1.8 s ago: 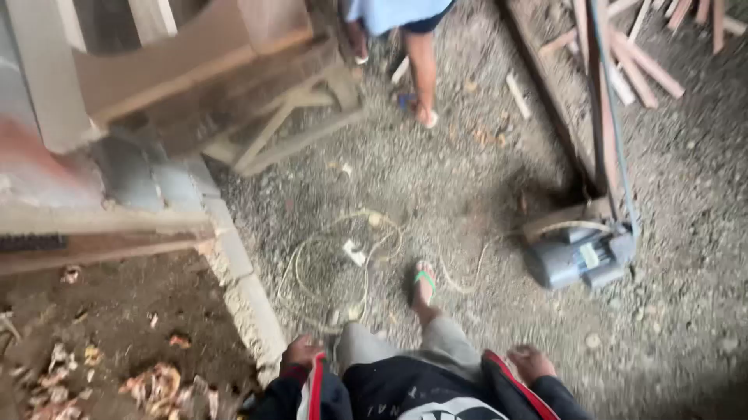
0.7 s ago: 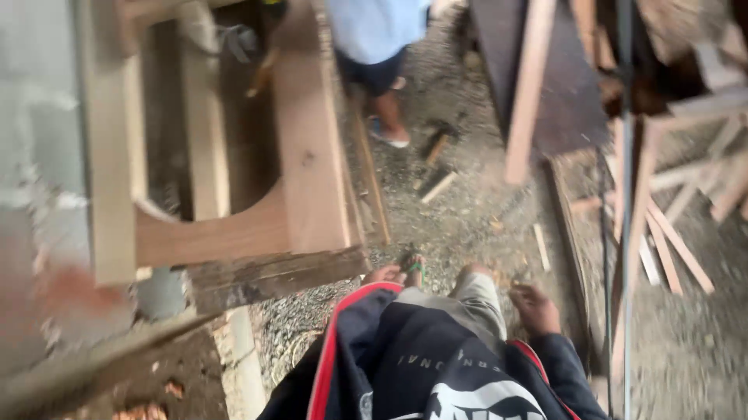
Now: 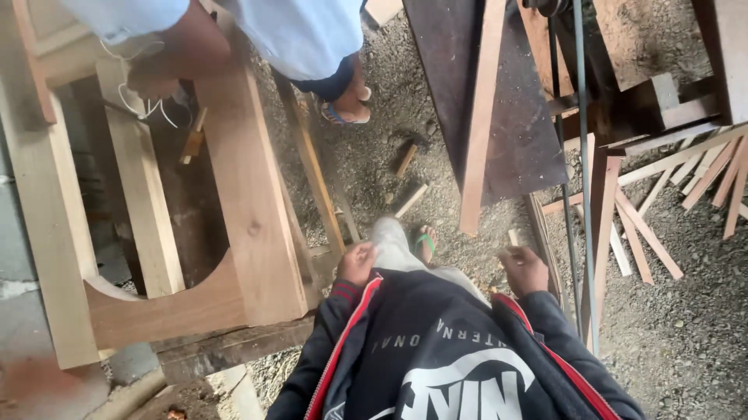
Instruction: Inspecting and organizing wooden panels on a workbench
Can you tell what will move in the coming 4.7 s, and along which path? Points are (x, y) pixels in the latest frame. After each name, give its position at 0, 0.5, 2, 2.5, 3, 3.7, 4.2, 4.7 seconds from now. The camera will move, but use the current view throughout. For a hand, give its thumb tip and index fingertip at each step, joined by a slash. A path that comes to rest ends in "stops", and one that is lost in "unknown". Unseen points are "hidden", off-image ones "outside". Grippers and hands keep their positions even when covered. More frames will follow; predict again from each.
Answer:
left hand: (377, 250)/(372, 245) (363, 153)/(361, 150) outside outside outside outside outside outside
right hand: (498, 252)/(508, 247) (464, 190)/(487, 181) outside outside outside outside outside outside

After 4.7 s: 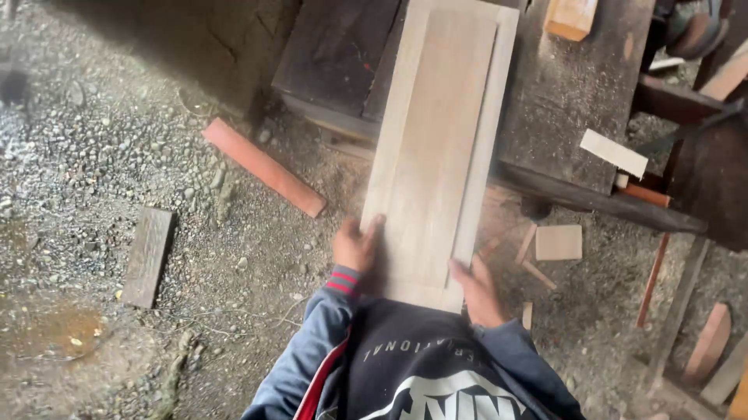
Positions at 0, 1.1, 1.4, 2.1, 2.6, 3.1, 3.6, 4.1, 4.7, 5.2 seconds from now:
pale raised wooden panel: (439, 154) (492, 91) (495, 68) (504, 40) (513, 18) outside outside outside outside outside
left hand: (382, 217)/(367, 227) (417, 150)/(404, 127) (419, 130)/(409, 109) (430, 99)/(419, 80) (436, 83)/(424, 65) (439, 58)/(430, 38) (448, 28)/(439, 9) (456, 2)/outside (484, 72)/(514, 18) (495, 34)/outside
right hand: (444, 255)/(449, 242) (471, 261)/(515, 208) (472, 235)/(513, 195) (479, 200)/(524, 165) (489, 178)/(531, 142) (506, 139)/(529, 111) (515, 113)/(534, 81) (524, 77)/(543, 47) (573, 78)/(610, 55) (587, 97)/(614, 93)

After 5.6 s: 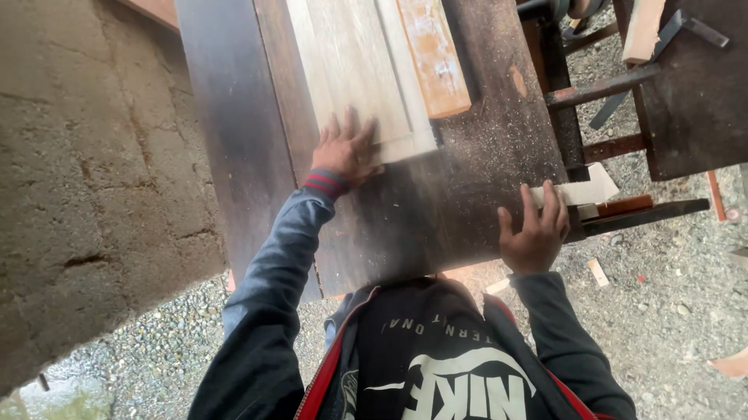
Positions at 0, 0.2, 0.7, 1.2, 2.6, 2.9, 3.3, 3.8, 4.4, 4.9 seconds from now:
pale raised wooden panel: (356, 56) (351, 47) (347, 28) (344, 7) outside outside outside outside outside outside
small flat wooden push stick: (569, 194) (569, 194) (569, 194) (566, 194) (581, 177) (578, 162) (435, 40) (419, 27) outside outside
left hand: (378, 173)/(374, 120) (377, 159)/(370, 106) (372, 139)/(364, 85) (365, 108)/(357, 54) (346, 46)/outside (339, 30)/outside (334, 15)/outside (332, 10)/outside outside outside
right hand: (500, 207)/(524, 185) (498, 205)/(525, 184) (498, 204)/(524, 182) (498, 203)/(523, 181) (562, 180)/(575, 158) (550, 163)/(571, 140) (413, 29)/(412, 13) (393, 17)/(397, 12) outside outside

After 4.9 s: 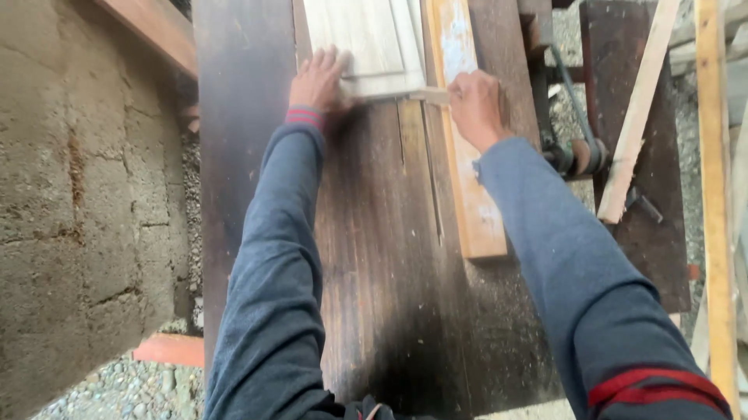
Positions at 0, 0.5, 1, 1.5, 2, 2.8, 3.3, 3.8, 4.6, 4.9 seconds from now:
pale raised wooden panel: (362, 33) (347, 22) (340, 22) (334, 32) (299, 117) outside outside outside outside outside
small flat wooden push stick: (436, 96) (425, 90) (436, 58) (558, 23) (566, 279) (537, 324) hidden hidden (553, 333) (553, 333)
thin pale wooden offcut strip: (417, 49) (407, 39) (402, 37) hidden hidden hidden hidden hidden hidden hidden
left hand: (360, 96)/(346, 48) (344, 76)/(327, 33) (330, 65)/(312, 26) (310, 52)/(280, 54) (282, 213)/(268, 206) outside outside outside outside outside
right hand: (453, 88)/(453, 94) (448, 77)/(441, 86) (452, 51)/(456, 55) (571, 26)/(590, 48) (585, 320)/(587, 320) (561, 391)/(588, 387) outside outside outside outside

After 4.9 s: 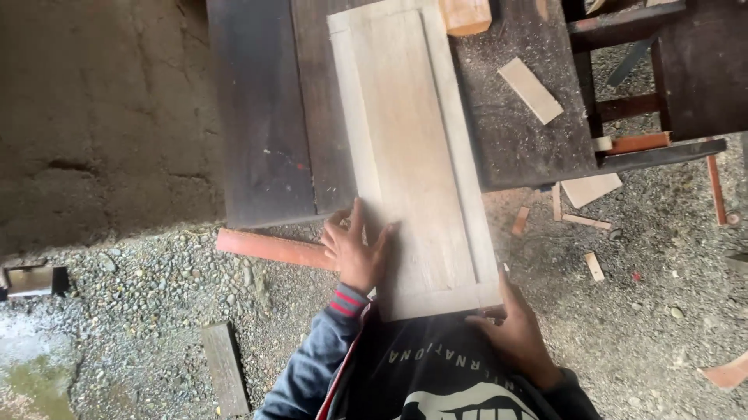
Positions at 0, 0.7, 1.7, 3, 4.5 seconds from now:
pale raised wooden panel: (411, 157) (410, 124) (410, 86) (394, 24) outside
left hand: (399, 228)/(358, 199) (392, 198)/(354, 174) (388, 156)/(351, 136) (382, 86)/(351, 61) (395, 124)/(402, 35)
right hand: (464, 317)/(502, 263) (478, 276)/(497, 235) (466, 238)/(494, 192) (450, 153)/(465, 125) (511, 93)/(545, 71)

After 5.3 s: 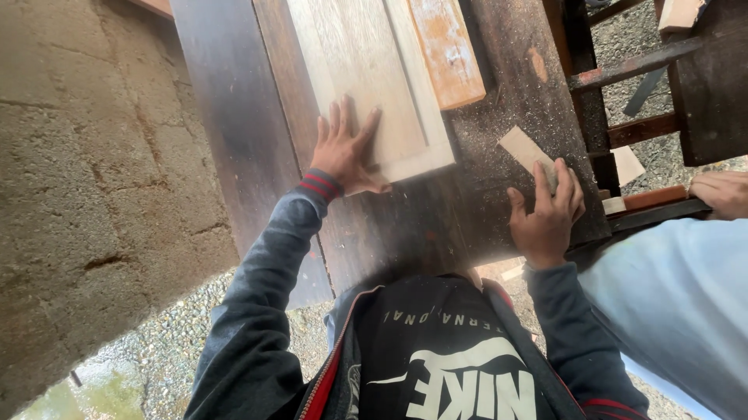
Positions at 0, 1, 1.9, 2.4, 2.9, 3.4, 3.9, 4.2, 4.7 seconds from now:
pale raised wooden panel: (365, 68) (359, 51) (353, 22) (351, 13) (347, 1) outside outside outside outside
left hand: (389, 194)/(379, 109) (378, 165)/(367, 77) (375, 153)/(365, 66) (375, 148)/(363, 60) (371, 139)/(360, 51) (369, 134)/(358, 45) (368, 123)/(355, 33) (365, 115)/(353, 27) (361, 104)/(349, 13)

